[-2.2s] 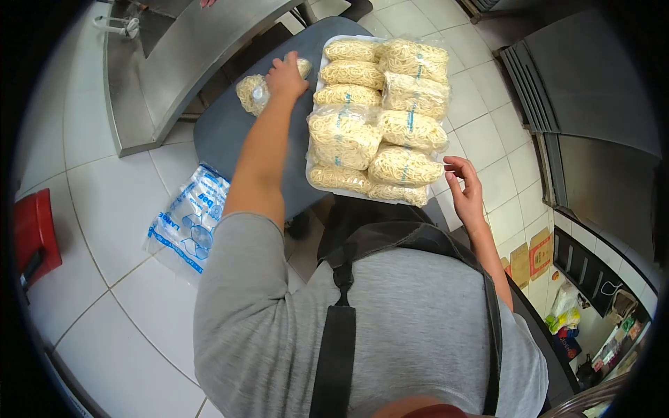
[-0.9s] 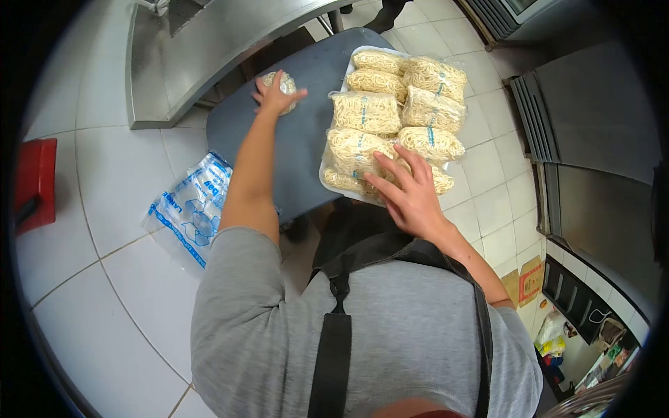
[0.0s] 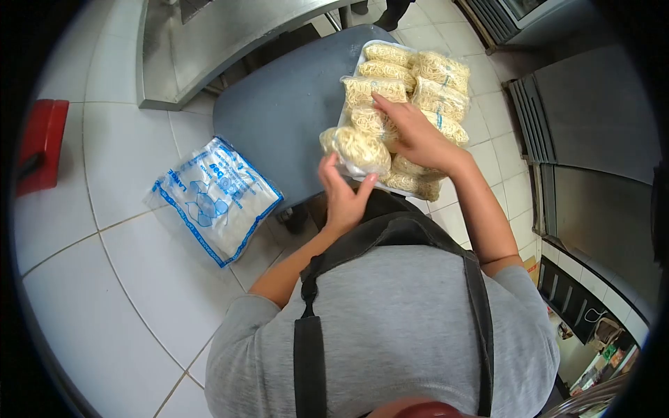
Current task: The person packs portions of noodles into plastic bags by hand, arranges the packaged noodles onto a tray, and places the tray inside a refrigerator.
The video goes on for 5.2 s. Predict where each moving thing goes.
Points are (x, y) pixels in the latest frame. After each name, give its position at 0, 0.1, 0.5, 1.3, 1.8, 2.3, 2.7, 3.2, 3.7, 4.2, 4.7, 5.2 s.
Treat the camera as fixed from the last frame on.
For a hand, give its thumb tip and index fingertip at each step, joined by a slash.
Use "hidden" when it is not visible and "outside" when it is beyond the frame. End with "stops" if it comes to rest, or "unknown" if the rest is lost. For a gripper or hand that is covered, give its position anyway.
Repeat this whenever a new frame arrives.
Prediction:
white plastic tray of bagged noodles: (399, 119) (399, 119) (399, 119) (399, 119) (399, 119) (399, 119) (402, 117) (399, 107) (397, 107) (390, 105) (396, 83) (387, 84)
clear bag of noodles: (373, 91) (373, 91) (373, 84) (391, 74) (391, 74) (391, 74) (393, 74) (358, 80) (355, 82) (360, 74) (367, 61) (376, 61)
clear bag of noodles: (356, 150) (356, 153) (369, 149) (367, 138) (370, 130) (382, 135) (373, 135) (356, 147) (361, 145) (336, 125) (334, 89) (337, 87)
clear bag of noodles: (374, 122) (382, 126) (382, 126) (377, 101) (383, 100) (383, 100) (378, 104) (353, 112) (353, 112) (342, 97) (348, 75) (354, 73)
left hand: (373, 179)/(333, 152) (362, 178)/(320, 142) (368, 169)/(379, 132) (371, 160)/(376, 139) (394, 161)/(416, 136) (380, 114)/(375, 72) (380, 57)/(369, 51) (300, 111)/(300, 106) (379, 182)/(384, 177) (338, 161)/(333, 161) (333, 121)/(334, 121) (327, 117)/(333, 118)
right hand: (398, 140)/(375, 97) (407, 125)/(381, 90) (383, 96)/(376, 61) (397, 118)/(379, 86) (442, 137)/(455, 108) (465, 135)/(483, 109) (461, 80)/(465, 66) (452, 70)/(455, 51) (401, 48)/(398, 49) (430, 67)/(426, 58) (418, 36)/(413, 47) (418, 50)/(427, 54)

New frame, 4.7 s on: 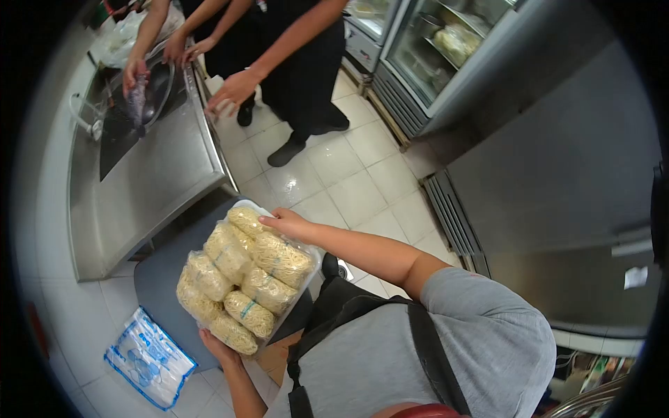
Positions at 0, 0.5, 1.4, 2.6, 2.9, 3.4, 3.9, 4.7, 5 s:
white plastic tray of bagged noodles: (249, 278) (250, 270) (352, 178) (293, 210) (292, 209) (191, 245) (194, 240) (131, 270) (138, 260)
clear bag of noodles: (227, 251) (243, 238) (385, 146) (335, 172) (333, 168) (216, 205) (213, 195) (123, 214) (123, 221)
clear bag of noodles: (195, 298) (207, 280) (313, 157) (248, 187) (245, 189) (153, 233) (153, 231) (74, 239) (83, 224)
clear bag of noodles: (208, 276) (222, 259) (350, 149) (291, 177) (289, 175) (183, 216) (182, 210) (93, 218) (97, 212)
glass refrigerator door: (444, 44) (444, 44) (444, 44) (444, 44) (454, 16) outside (253, 12) (86, 113) (86, 113)
left hand: (204, 323)/(209, 317) (212, 300)/(217, 300) (283, 186)/(286, 191) (221, 217)/(222, 224) (222, 221)/(225, 227) (152, 259)/(155, 259) (154, 258)/(157, 258) (110, 241)/(116, 232) (114, 237)/(120, 226)
right hand: (260, 221)/(269, 220) (271, 227)/(288, 220) (430, 155)/(462, 149) (407, 177)/(440, 178) (402, 174)/(433, 174) (260, 202)/(289, 177) (248, 183)/(266, 178) (160, 256)/(212, 215) (178, 257)/(246, 222)

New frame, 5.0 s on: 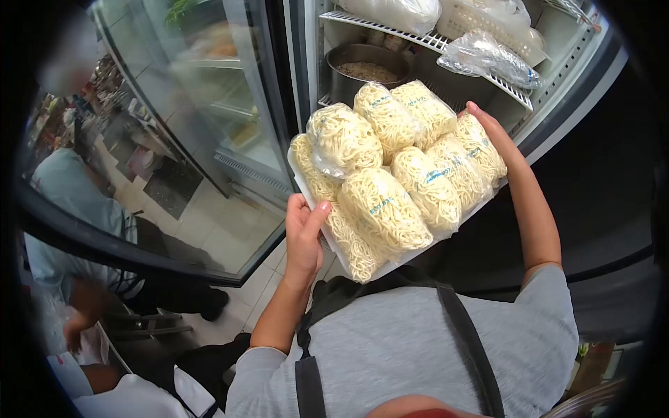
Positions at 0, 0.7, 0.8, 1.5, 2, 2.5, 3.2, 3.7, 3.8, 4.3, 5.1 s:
white plastic tray of bagged noodles: (395, 180) (382, 185) (381, 184) (389, 184) (398, 185) (400, 180) (415, 162) (424, 127) (424, 126) (423, 118) (432, 136)
clear bag of noodles: (423, 113) (420, 109) (419, 109) (421, 113) (422, 113) (422, 111) (411, 87) hidden hidden hidden hidden
clear bag of noodles: (344, 141) (353, 148) (353, 148) (343, 148) (342, 153) (344, 153) (381, 139) (405, 95) (406, 90) hidden hidden
clear bag of noodles: (386, 118) (389, 120) (391, 119) (388, 122) (384, 126) (385, 123) (402, 104) hidden hidden hidden hidden
large steel pot of noodles: (366, 69) (366, 69) (366, 69) (366, 69) (366, 69) (366, 69) (366, 69) (366, 69) (366, 69) (366, 69) (331, 98)
left hand: (324, 203)/(319, 198) (324, 222)/(322, 211) (325, 220)/(321, 208) (322, 218)/(321, 202) (329, 223)/(330, 203) (329, 226)/(334, 208) (375, 231)/(384, 202) (343, 179)/(359, 162) (311, 178)/(324, 166) (258, 233)/(264, 223) (333, 140)/(304, 97)
right hand: (469, 102)/(456, 116) (448, 105)/(459, 114) (462, 103)/(468, 106) (444, 231)/(463, 212) (451, 232)/(474, 208) (458, 225)/(477, 200) (404, 245)/(431, 220) (389, 162)/(414, 123) (394, 156)/(418, 116) (406, 145)/(429, 102) (325, 149)/(349, 114)

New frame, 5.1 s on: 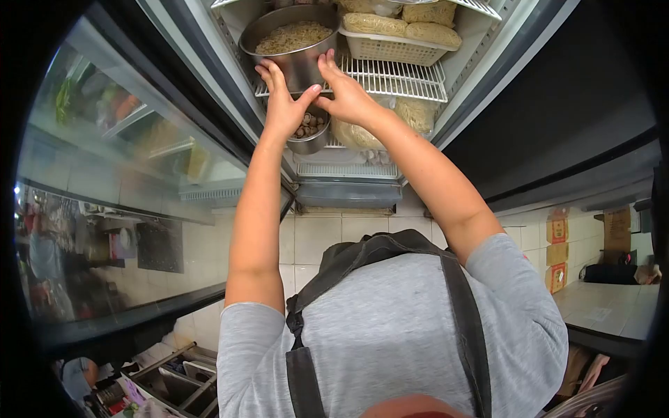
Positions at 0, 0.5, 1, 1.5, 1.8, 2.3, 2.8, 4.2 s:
glass refrigerator door: (125, 188) (125, 188) (125, 188) (157, 228) (150, 243) (141, 255) (163, 222) (335, 11)
left hand: (318, 86)/(262, 59) (307, 94)/(254, 66) (303, 258)/(298, 243) (161, 298)/(155, 292) (144, 291)/(139, 280) (209, 324)/(209, 313) (370, 307)/(361, 299) (280, 320)/(277, 318)
right hand: (314, 99)/(321, 54) (329, 104)/(322, 72) (425, 233)/(422, 218) (451, 248)/(452, 235) (443, 230)/(443, 218) (449, 249)/(448, 240) (475, 260)/(473, 252) (387, 164)/(363, 146)

